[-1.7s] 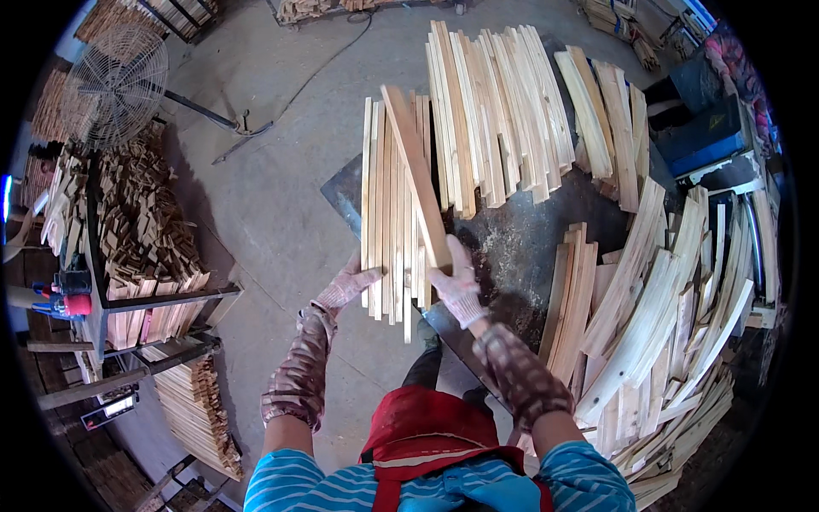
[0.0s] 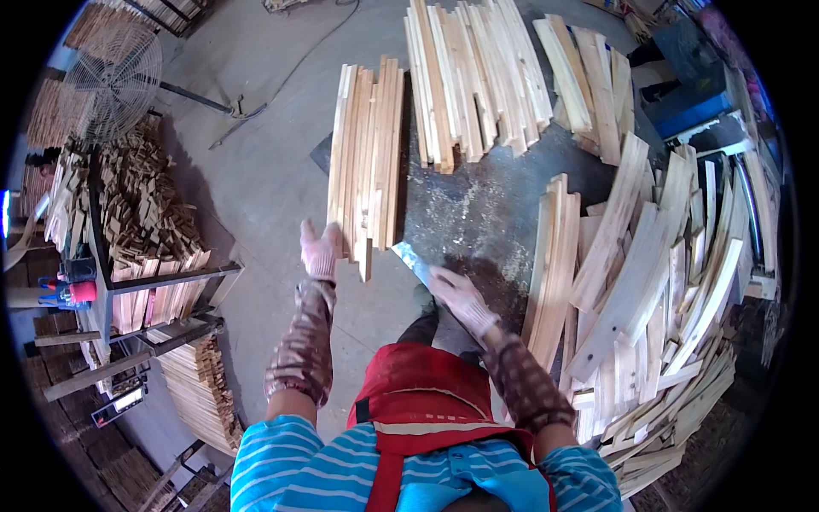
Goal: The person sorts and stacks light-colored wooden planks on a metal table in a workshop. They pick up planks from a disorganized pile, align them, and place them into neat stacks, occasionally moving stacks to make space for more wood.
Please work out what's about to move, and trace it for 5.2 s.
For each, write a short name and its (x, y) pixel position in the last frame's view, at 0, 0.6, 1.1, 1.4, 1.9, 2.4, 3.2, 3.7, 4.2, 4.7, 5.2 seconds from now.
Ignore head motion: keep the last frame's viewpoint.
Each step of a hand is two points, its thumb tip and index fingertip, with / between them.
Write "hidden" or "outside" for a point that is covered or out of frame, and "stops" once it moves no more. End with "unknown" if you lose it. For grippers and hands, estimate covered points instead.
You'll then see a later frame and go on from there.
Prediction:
wide pale plank with a dark knot: hidden hidden (704, 326) (691, 286) (683, 320) (679, 307) (697, 227) stops
wide plank with wavy grain: hidden hidden (728, 256) (728, 256) (728, 256) (728, 256) (709, 268) (693, 314) (687, 351) (652, 445) (663, 498)
long pale plank: hidden hidden (736, 282) (736, 282) (736, 282) (736, 282) (741, 266) (708, 347) (693, 358) (653, 451) (662, 501)
left hand: (335, 225)/(310, 221) (366, 262)/(332, 251) (526, 321)/(527, 304) (616, 360)/(620, 339) (663, 340)/(662, 338) (670, 316)/(660, 315) (665, 323)/(688, 286) (645, 368)/(658, 329) (620, 407)/(629, 395) (560, 320)/(555, 302) (635, 397)/(633, 391)
right hand: (432, 280)/(430, 272) (480, 317)/(480, 299) (660, 355)/(679, 351) (655, 352)/(679, 339) (690, 330)/(696, 319) (705, 304)/(705, 292) (706, 307)/(727, 299) (673, 386)/(677, 355) (640, 370)/(659, 368) (632, 455)/(635, 444) (632, 506)/(636, 510)

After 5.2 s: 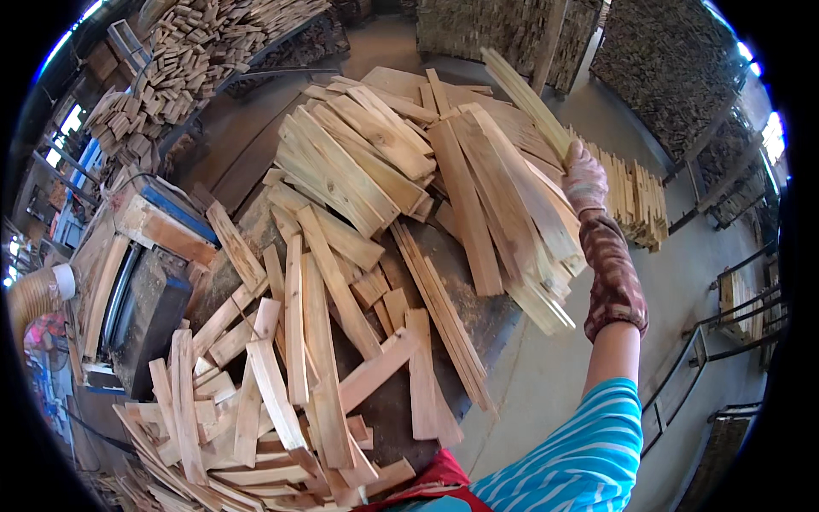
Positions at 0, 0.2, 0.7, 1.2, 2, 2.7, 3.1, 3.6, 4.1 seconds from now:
wide pale plank with a dark knot: (151, 454) (151, 454) (151, 454) (155, 446) (199, 471) (238, 395) (288, 316) (299, 167) hidden
wide plank with wavy grain: (529, 111) (509, 159) hidden hidden hidden hidden hidden hidden hidden
long pale plank: (535, 106) (517, 153) hidden hidden hidden hidden hidden hidden hidden
pale plank with rough streaks: (186, 403) (186, 403) (186, 403) (186, 403) (218, 417) (240, 361) (288, 308) (313, 156) hidden
short tan plank: (164, 399) (164, 399) (164, 399) (164, 399) (164, 399) (164, 399) (164, 399) (173, 406) (187, 463)
narrow light plank: hidden hidden hidden hidden hidden hidden hidden (205, 404) (180, 418)
left hand: (330, 412)/(329, 408) (323, 408)/(323, 408) (268, 510)/(273, 510) (211, 480)/(190, 482) (230, 484)/(228, 475) (270, 427)/(263, 407) (311, 396)/(307, 367) (202, 434)/(171, 430) (214, 487)/(215, 468)
right hand: (568, 173)/(576, 151) (543, 169)/(550, 164) (496, 143)/(494, 136) (209, 449)/(194, 415) (226, 450)/(225, 431) (304, 437)/(285, 394) (309, 375)/(314, 336) (304, 220)/(306, 206) (215, 427)/(213, 412)

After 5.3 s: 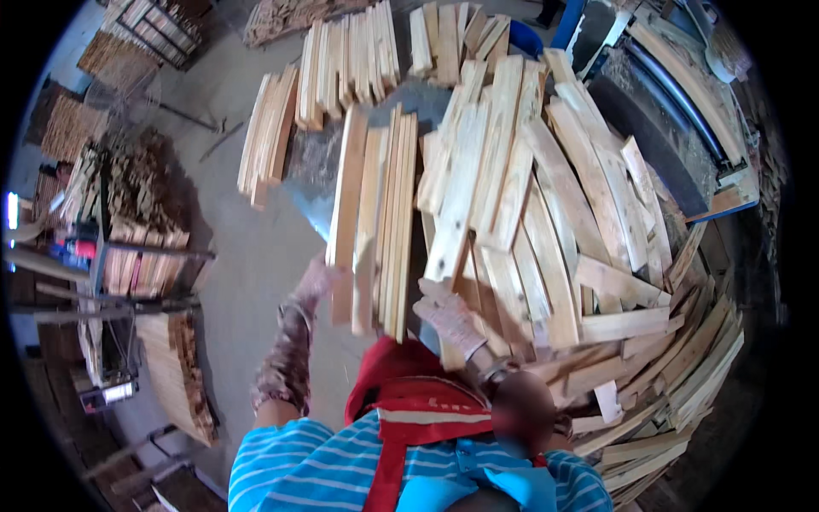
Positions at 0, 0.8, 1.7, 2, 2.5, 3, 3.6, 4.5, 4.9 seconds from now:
short tan plank: (346, 211) (352, 220) hidden hidden hidden hidden (361, 234) stops
narrow light plank: (369, 230) (365, 241) hidden hidden hidden hidden (387, 225) hidden hidden
whitish plank with small dark knots: (458, 192) (457, 182) (627, 291) (650, 422) (653, 433) (644, 480) (643, 471) stops
wide yellowish plank: (499, 143) (499, 143) hidden hidden hidden (514, 179) (486, 177) (524, 200) (690, 318)
cream grained plank: (518, 173) (518, 173) hidden hidden hidden hidden (529, 162) (682, 331) (741, 380)
left hand: (343, 273)/(346, 253) (364, 287)/(372, 277) (505, 206)/(491, 172) (485, 185)/(465, 157) (523, 208)/(510, 192) (491, 192)/(487, 188) (455, 213)/(460, 216) (464, 245)/(457, 265) (598, 324)/(603, 345)
right hand: (418, 308)/(424, 284) (438, 268)/(471, 235) (537, 341)/(579, 345) (599, 429)/(612, 443) (616, 439)/(625, 456) (642, 464)/(646, 465) (504, 236)/(533, 205) (600, 380)/(628, 369) (723, 378)/(724, 365)

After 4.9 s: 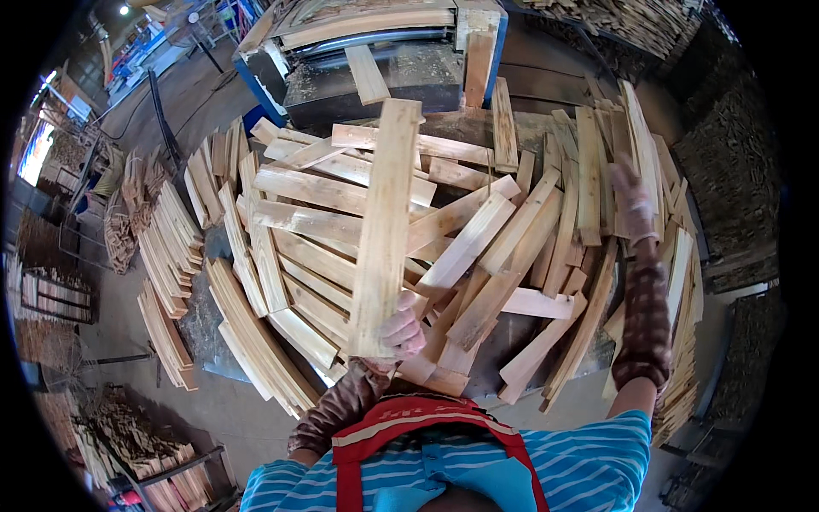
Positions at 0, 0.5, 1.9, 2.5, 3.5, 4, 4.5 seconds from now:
wide yellowish plank: (384, 230) (446, 223) (632, 137) (622, 156) hidden hidden hidden
smooth pale plank: (314, 224) (314, 224) (346, 157) (364, 198) (291, 245) (441, 227) (684, 291)
pinkish pale plank: hidden hidden hidden (428, 180) (317, 171) (467, 214) (691, 293)
left hand: (380, 296)/(398, 306) (412, 285)/(418, 294) (342, 232)/(345, 225) (382, 273)/(380, 259) (331, 322)/(336, 298) (450, 339)/(450, 316) (420, 205)/(401, 188)
right hand: (622, 169)/(614, 159) (427, 267)/(426, 254) (630, 190)/(649, 181) (418, 186)/(423, 161) (343, 266)/(354, 244) (438, 343)/(470, 304) (658, 350)/(669, 339)

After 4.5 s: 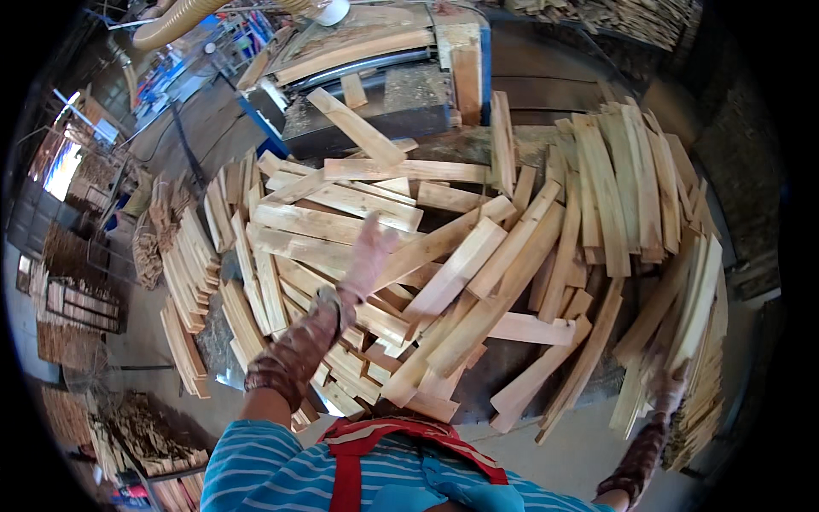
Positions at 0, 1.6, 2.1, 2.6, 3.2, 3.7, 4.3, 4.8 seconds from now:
smooth pale plank: (691, 303) (651, 310) hidden hidden hidden hidden hidden hidden
pinkish pale plank: (700, 303) (667, 317) hidden hidden hidden hidden hidden hidden
slim tan plank with a knot: (356, 125) (299, 234) (287, 253) (282, 240) (306, 270) (239, 319) (176, 365) (166, 361)
slim tan plank: (353, 90) (333, 137) (319, 252) (323, 251) (336, 262) (269, 302) (183, 362) (175, 356)
slim tan plank: hidden (329, 110) (329, 110) (319, 122) (330, 266) (240, 309) (179, 360) (169, 354)
left hand: (396, 234)/(380, 217) (326, 276)/(333, 271) (326, 300)/(335, 288) (329, 304)/(349, 301) (332, 302)/(339, 297) (297, 346)/(298, 331) (202, 374)/(193, 373) (198, 372)/(184, 365)
right hand: (666, 367)/(679, 353) (337, 195)/(351, 163) (346, 212)/(366, 193) (346, 168)/(359, 142) (371, 312)/(374, 294) (317, 380)/(320, 348) (348, 360)/(350, 354) (267, 384)/(264, 375)

